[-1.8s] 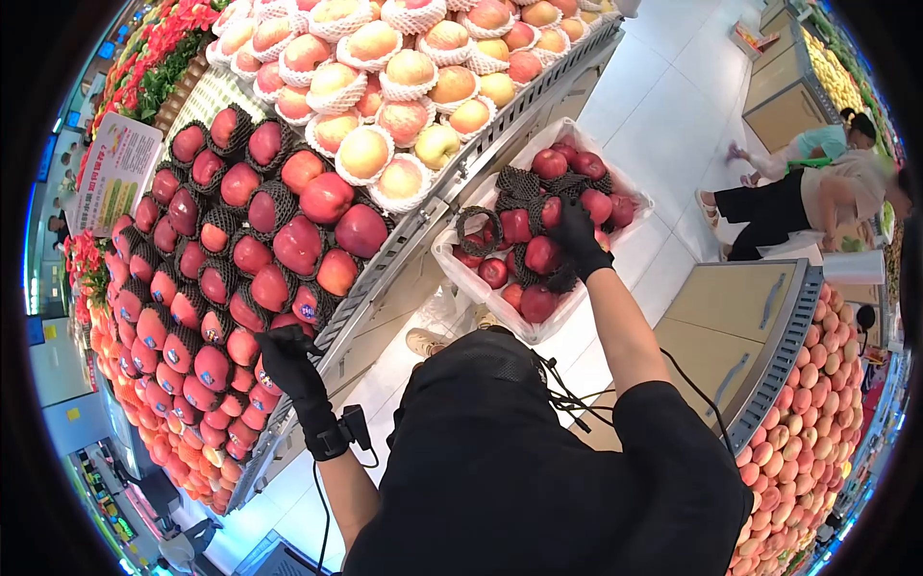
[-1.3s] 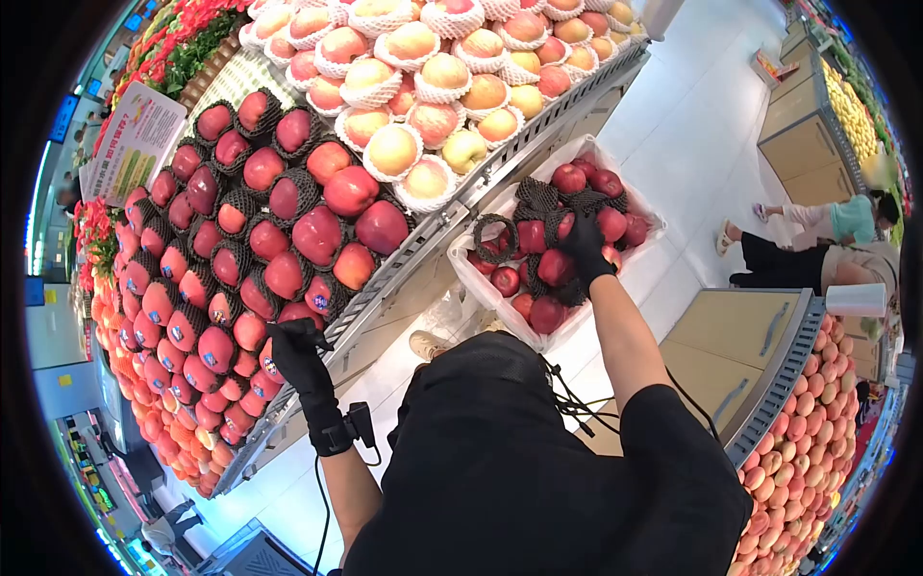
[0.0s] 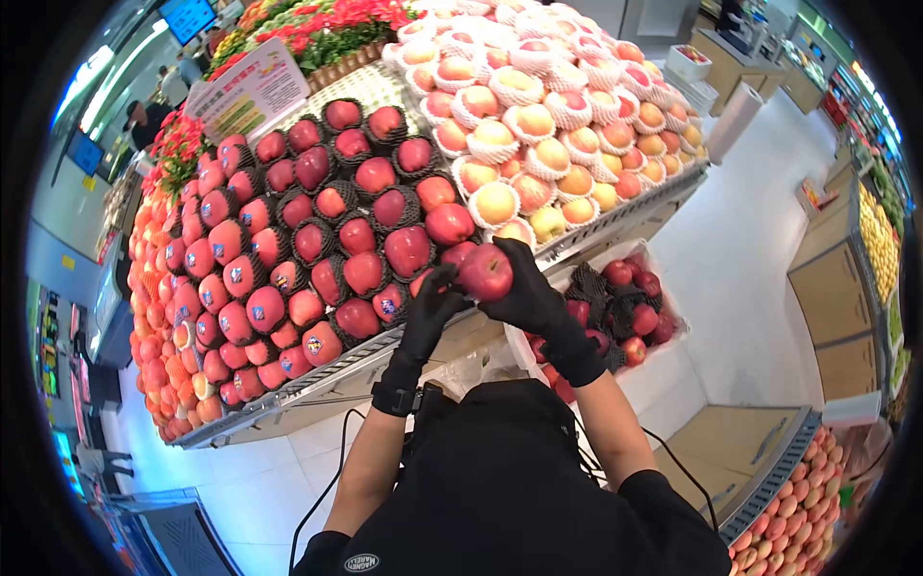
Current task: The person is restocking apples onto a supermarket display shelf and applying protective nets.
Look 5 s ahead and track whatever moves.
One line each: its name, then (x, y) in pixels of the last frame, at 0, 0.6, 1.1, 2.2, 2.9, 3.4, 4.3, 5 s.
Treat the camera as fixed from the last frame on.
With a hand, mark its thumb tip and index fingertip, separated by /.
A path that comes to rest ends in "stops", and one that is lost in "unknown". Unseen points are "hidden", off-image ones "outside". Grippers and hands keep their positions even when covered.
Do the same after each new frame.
large dark red apple: (485, 272) (428, 277) (414, 273) (378, 276) (305, 272) (283, 267) (283, 257) (278, 256)
left hand: (461, 299)/(450, 266) (456, 307)/(408, 257) (441, 300)/(387, 252) (404, 294)/(349, 258) (320, 297)/(293, 257) (299, 288)/(274, 251) (274, 278)/(280, 254) (272, 275)/(271, 254)
right hand: (482, 302)/(498, 241) (426, 313)/(437, 241) (409, 313)/(422, 237) (381, 314)/(386, 240) (301, 300)/(315, 239) (281, 303)/(289, 239) (297, 253)/(305, 239) (282, 257)/(294, 231)

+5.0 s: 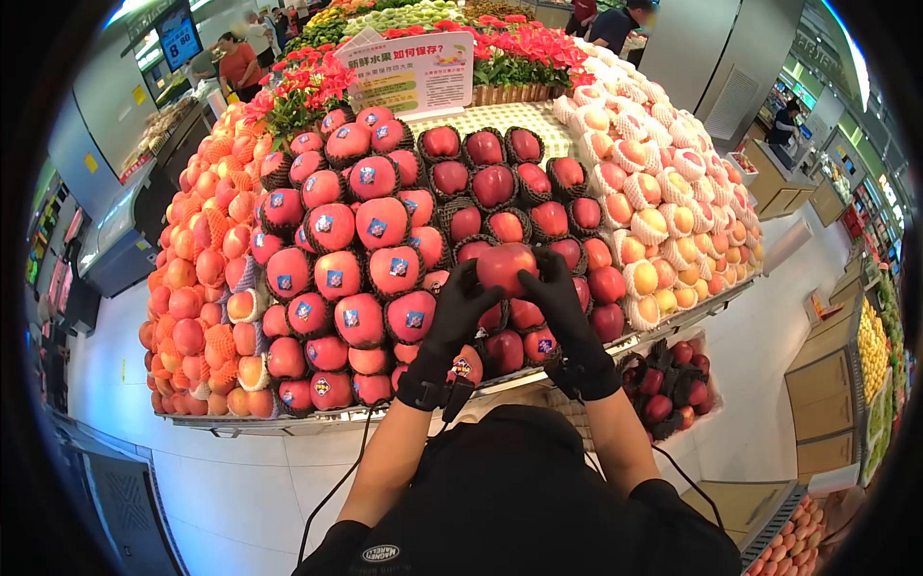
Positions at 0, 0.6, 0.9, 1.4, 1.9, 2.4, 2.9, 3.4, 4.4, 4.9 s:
large dark red apple: (506, 269) (520, 267) (509, 269) (499, 279) (468, 258) (504, 266) (555, 289) (590, 312) (605, 317) (575, 314)
black foam fruit net: hidden hidden hidden hidden hidden hidden hidden hidden (684, 371) (691, 332)
left hand: (494, 287)/(484, 262) (489, 287)/(482, 254) (521, 310)/(493, 243) (516, 311)/(483, 250) (493, 280)/(470, 254) (525, 294)/(489, 240) (574, 320)/(543, 261) (605, 339)/(579, 288) (618, 341)/(591, 294) (590, 338)/(558, 294)
right hand: (524, 274)/(529, 250) (541, 271)/(537, 246) (515, 296)/(531, 245) (544, 278)/(535, 256) (535, 291)/(524, 286) (551, 308)/(543, 305) (603, 326)/(594, 325) (639, 371)/(636, 385) (673, 376)/(669, 374) (692, 343)/(690, 341)

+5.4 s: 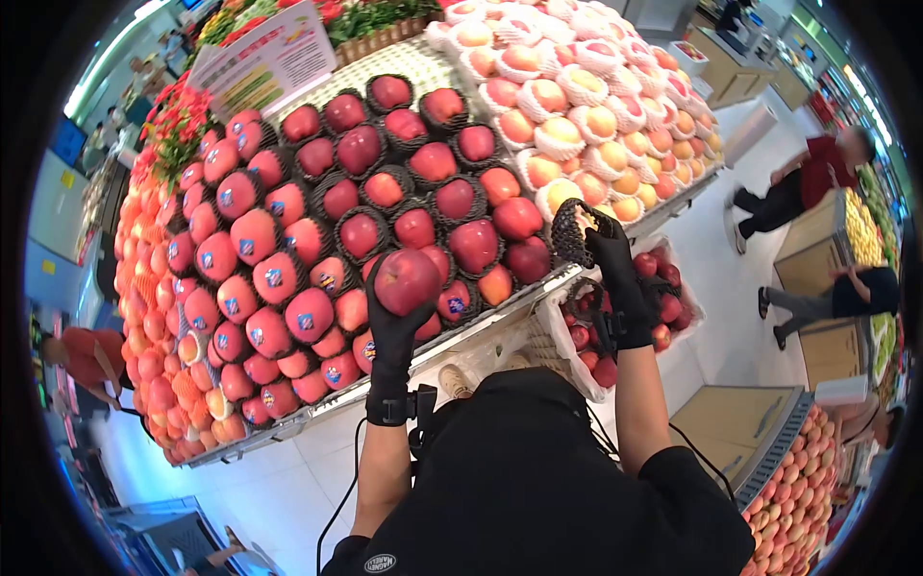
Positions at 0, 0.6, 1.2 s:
large dark red apple: (407, 282) (361, 286) (382, 248)
black foam fruit net: (573, 232) (449, 240) (395, 211)
left hand: (430, 306)/(387, 263) (346, 293)/(372, 274) (369, 258)/(385, 243)
right hand: (590, 229)/(587, 216) (465, 218)/(465, 216) (407, 217)/(405, 203)

